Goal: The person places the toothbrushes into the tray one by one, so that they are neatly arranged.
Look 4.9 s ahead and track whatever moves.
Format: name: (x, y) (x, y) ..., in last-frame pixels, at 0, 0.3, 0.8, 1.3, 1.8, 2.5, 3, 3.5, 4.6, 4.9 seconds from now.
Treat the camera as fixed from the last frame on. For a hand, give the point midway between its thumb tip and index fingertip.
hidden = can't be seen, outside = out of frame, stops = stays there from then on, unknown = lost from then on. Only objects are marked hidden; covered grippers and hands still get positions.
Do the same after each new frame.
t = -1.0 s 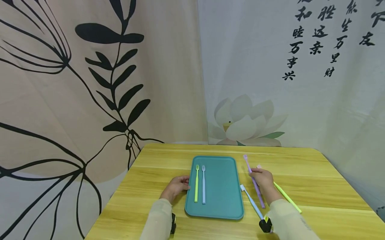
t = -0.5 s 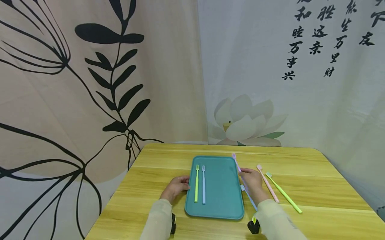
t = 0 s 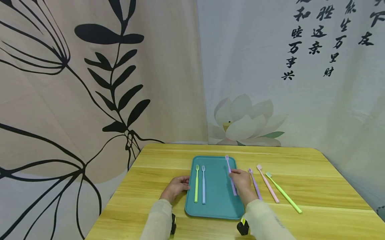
purple toothbrush: (231, 175) (226, 177) (219, 180) (213, 182) (210, 185) stops
right hand: (227, 173) (222, 174) (215, 178) (210, 180) (207, 182) (207, 181) (208, 177) (219, 172) (247, 181) (248, 187)

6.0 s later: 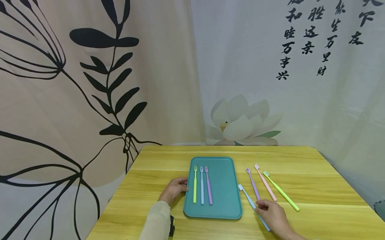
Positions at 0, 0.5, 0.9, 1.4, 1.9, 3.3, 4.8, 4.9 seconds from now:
light blue toothbrush: (254, 207) (255, 208) (255, 207) (256, 202) (251, 196) (233, 182) (218, 184) (218, 184)
right hand: (252, 207) (250, 209) (251, 209) (252, 203) (247, 196) (230, 183) (215, 183) (215, 183)

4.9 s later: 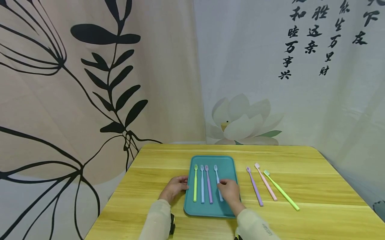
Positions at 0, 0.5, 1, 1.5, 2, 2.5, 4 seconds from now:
right hand: (215, 182) (213, 183) (212, 183) (213, 183) (214, 178) (219, 176) (258, 172)

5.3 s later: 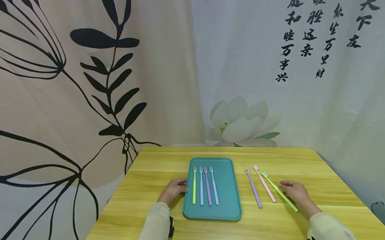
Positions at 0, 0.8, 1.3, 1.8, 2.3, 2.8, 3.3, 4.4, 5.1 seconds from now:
lime green toothbrush: (281, 193) (281, 192) (279, 192) (280, 191) (281, 189) (280, 185) (271, 179) (243, 176) (230, 182)
right hand: (276, 183) (275, 186) (273, 188) (274, 186) (275, 184) (275, 180) (266, 175) (239, 174) (227, 180)

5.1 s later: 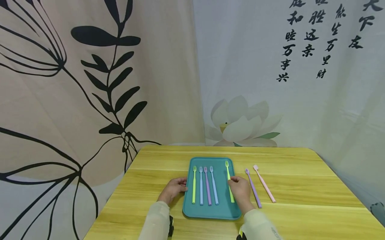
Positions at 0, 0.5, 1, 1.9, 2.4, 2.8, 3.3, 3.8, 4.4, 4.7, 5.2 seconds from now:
lime green toothbrush: (230, 182) (225, 183) (222, 184) stops
right hand: (227, 179) (222, 181) (219, 181) (217, 183) (217, 183) (218, 178) (226, 173) (235, 172) (249, 170) (255, 172) (263, 176)

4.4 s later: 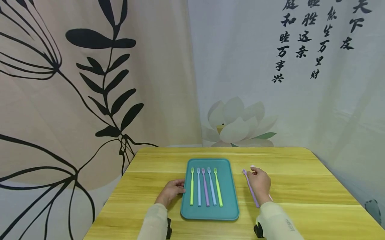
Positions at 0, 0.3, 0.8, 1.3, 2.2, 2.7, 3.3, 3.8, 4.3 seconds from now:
right hand: (246, 171) (253, 172) (260, 176) (260, 179) (259, 182) (258, 183) (258, 183) (259, 181) (260, 180)

